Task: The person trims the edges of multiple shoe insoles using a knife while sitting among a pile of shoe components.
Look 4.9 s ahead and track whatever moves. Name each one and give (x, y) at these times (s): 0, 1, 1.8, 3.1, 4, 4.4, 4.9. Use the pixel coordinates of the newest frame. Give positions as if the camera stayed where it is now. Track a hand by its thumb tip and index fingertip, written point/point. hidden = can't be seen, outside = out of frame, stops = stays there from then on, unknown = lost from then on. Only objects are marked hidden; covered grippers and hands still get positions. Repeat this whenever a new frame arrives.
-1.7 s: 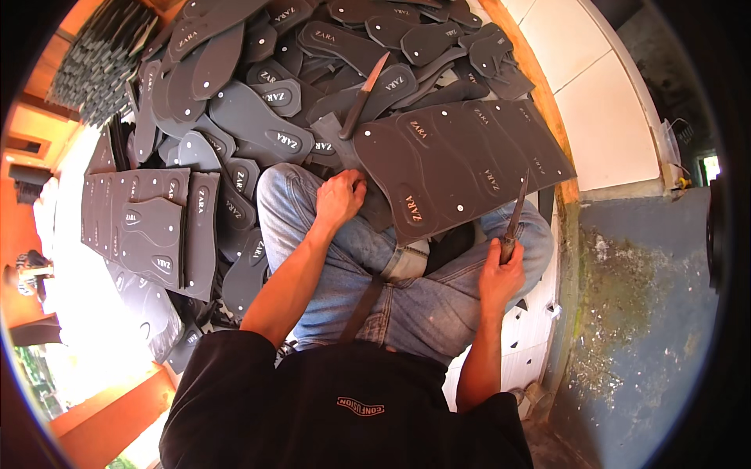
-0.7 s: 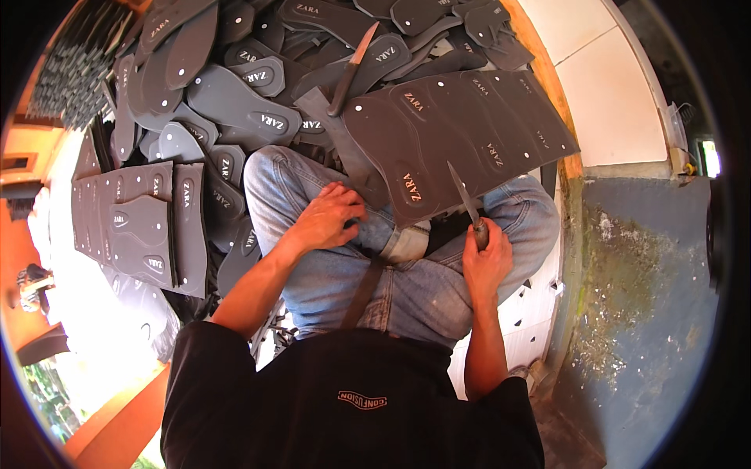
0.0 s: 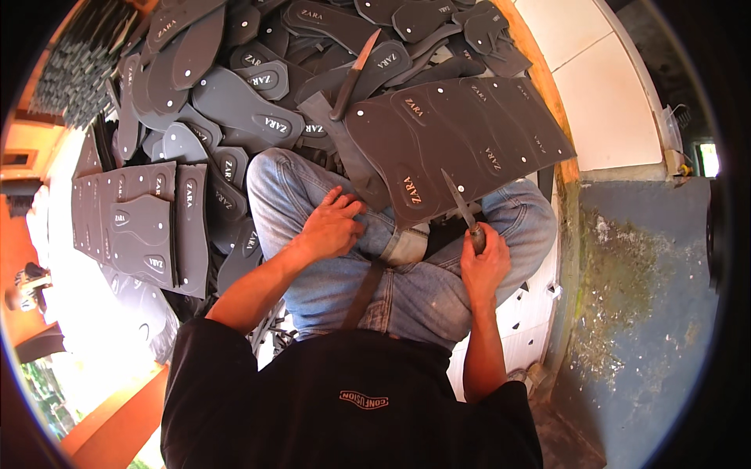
dark-handled trimming knife: (466, 212) (467, 214) (463, 211) (445, 298) (437, 310) (435, 310) (428, 292)
dark sheet of embossed insoles: (458, 143) (462, 138) (464, 141) (429, 177) (424, 184) stops
long dark offcut strip: (346, 149) (346, 149) (348, 154) (332, 112) stops
black-handled knife with shiny blade: (356, 75) (356, 75) (362, 47) (323, 59) stops
left hand: (352, 236)/(358, 233) (374, 159)/(382, 169) (333, 81)/(322, 74) (374, 231)/(387, 243) (371, 234)/(379, 247) (372, 239)/(378, 256) (372, 239)/(381, 259)
right hand: (472, 234)/(482, 225) (471, 235)/(481, 225) (470, 237)/(481, 225) (431, 321)/(430, 317) (432, 322)/(429, 319) (428, 312)/(424, 311) (419, 294)/(422, 296)

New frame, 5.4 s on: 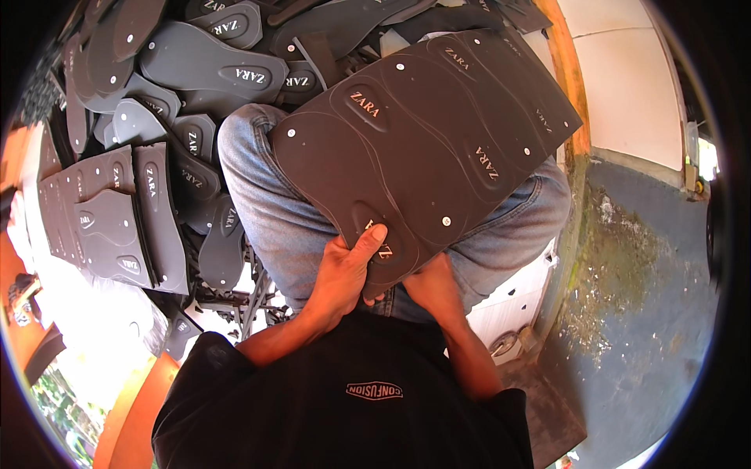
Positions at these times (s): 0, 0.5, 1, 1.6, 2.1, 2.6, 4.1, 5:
dark-handled trimming knife: hidden hidden hidden hidden hidden (315, 100) (445, 216) (501, 228)
dark sheet of embossed insoles: (427, 150) (429, 147) (428, 146) (426, 144) (425, 143) (472, 112) stops
dark ZARA insole: hidden hidden hidden hidden hidden (339, 195) (388, 276) (393, 164)
left hand: (379, 222)/(388, 246) (382, 216)/(390, 240) (379, 215)/(387, 238) (376, 218)/(387, 243) (374, 221)/(385, 246) (366, 229)/(376, 253) (402, 207)/(404, 209) (421, 192)/(430, 196)
right hand: (400, 259)/(403, 246) (380, 239)/(385, 214) (386, 218)/(392, 197) (387, 186)/(392, 168) (395, 166)/(399, 152) (373, 148)/(377, 137) (430, 213)/(449, 226) (480, 229)/(487, 252)

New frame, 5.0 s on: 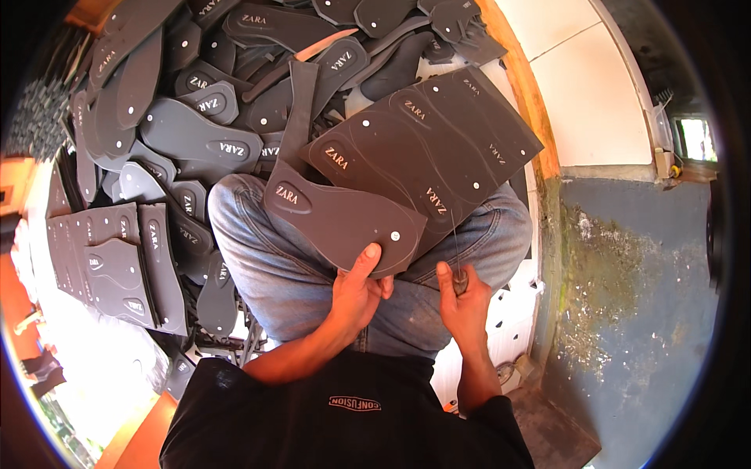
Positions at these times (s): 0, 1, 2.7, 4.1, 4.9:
dark-handled trimming knife: (458, 264) (414, 265) (477, 227) (431, 252) (443, 301)
dark sheet of embossed insoles: (432, 150) (432, 150) (432, 150) (432, 150) (386, 190)
dark ZARA insole: (346, 220) (331, 249) (311, 134) (214, 96) (188, 130)
left hand: (372, 242)/(383, 244) (310, 272)/(314, 264) (252, 214)/(254, 206) (270, 167)/(275, 155) (350, 257)/(350, 244)
right hand: (437, 268)/(448, 288) (375, 303)/(378, 306) (442, 247)/(447, 268) (416, 272)/(424, 285) (414, 313)/(421, 328)

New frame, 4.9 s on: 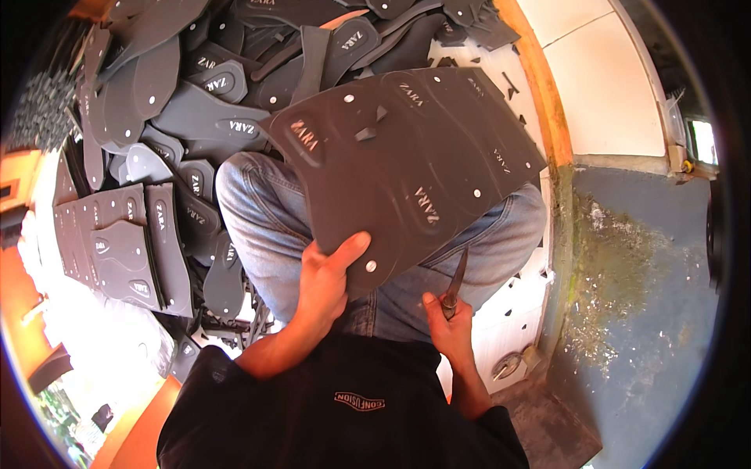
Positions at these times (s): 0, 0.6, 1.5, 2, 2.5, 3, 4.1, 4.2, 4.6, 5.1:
dark-handled trimming knife: (455, 285) (422, 311) (410, 296) hidden hidden hidden (300, 142) (293, 132) (327, 132) (442, 257)
dark sheet of embossed insoles: (401, 166) (407, 181) (392, 177) (388, 175) (386, 177) (384, 179) (414, 151) stops
dark ZARA insole: hidden hidden hidden hidden hidden hidden (325, 231) (320, 232) (286, 287) (311, 231)
left hand: (363, 235)/(363, 222) (355, 255)/(362, 248) (355, 261)/(357, 252) (353, 262)/(355, 251) (351, 263)/(354, 253) (351, 267)/(355, 253) (342, 271)/(349, 259) (333, 279)/(342, 266) (255, 348)/(274, 322) (256, 181)/(269, 177)
right hand: (426, 296)/(432, 313) (411, 323)/(421, 335) (398, 294)/(403, 302) (383, 276)/(390, 272) (382, 266)/(385, 242) (379, 246)/(379, 224) (328, 200)/(340, 189) (323, 190)/(336, 181) (323, 172)/(291, 201) (409, 285)/(420, 298)

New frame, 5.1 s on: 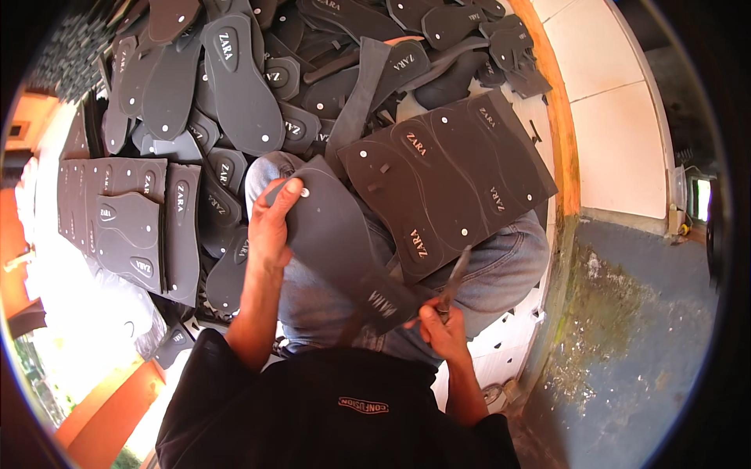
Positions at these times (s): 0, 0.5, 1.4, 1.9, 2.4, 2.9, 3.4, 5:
dark-handled trimming knife: (453, 285) (417, 293) (493, 238) (453, 303) (470, 240) (427, 292) (421, 271) (429, 272)
dark ZARA insole: (340, 244) (353, 303) (389, 206) (396, 223) (371, 244) (360, 295) (373, 308) (363, 237)
left hand: (295, 186)/(306, 184) (369, 239)/(367, 246) (425, 235)/(428, 236) (421, 257)/(423, 258) (400, 291)/(398, 282) (352, 218)/(359, 224) (389, 242)/(390, 246) (396, 282)/(399, 279)
right hand: (419, 308)/(427, 321) (407, 290)/(423, 307) (451, 244)/(442, 263) (444, 304)/(450, 317) (430, 267)/(428, 281) (410, 292)/(423, 308) (414, 276)/(427, 288) (420, 274)/(426, 281)

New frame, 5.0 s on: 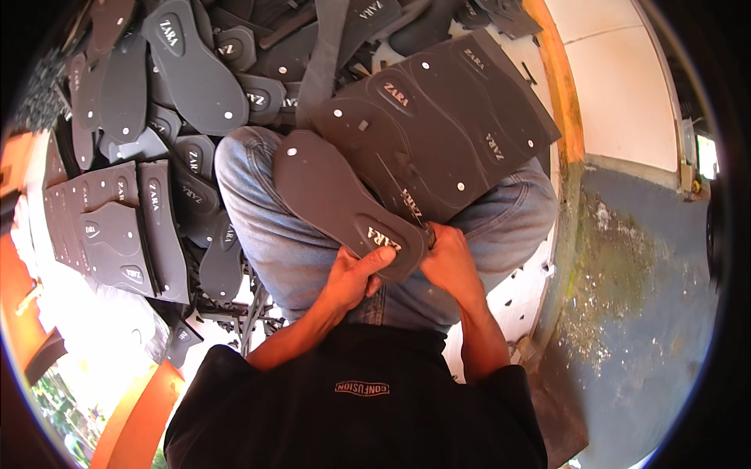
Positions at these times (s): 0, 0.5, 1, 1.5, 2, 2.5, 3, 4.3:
dark-handled trimming knife: (427, 234) (439, 231) (464, 223) (534, 273) (452, 287) (432, 296) (424, 290) hidden
dark sheet of embossed insoles: (437, 127) (437, 127) (444, 129) (550, 94) (422, 192) (419, 203) (397, 179) (371, 166)
dark ZARA insole: (346, 205) (150, 7) stops
left hand: (390, 251)/(394, 246) (212, 49)/(235, 42) (413, 195)/(414, 195) (446, 152)/(423, 138) (367, 219)/(376, 213) (361, 230)/(370, 225) (361, 233)/(371, 244) (373, 229)/(381, 251)
right hand: (417, 238)/(425, 244) (422, 234)/(429, 247) (440, 238)/(446, 258) (511, 256)/(500, 274) (430, 301)/(441, 315) (422, 310)/(433, 318) (417, 295)/(425, 305) (367, 251)/(374, 225)

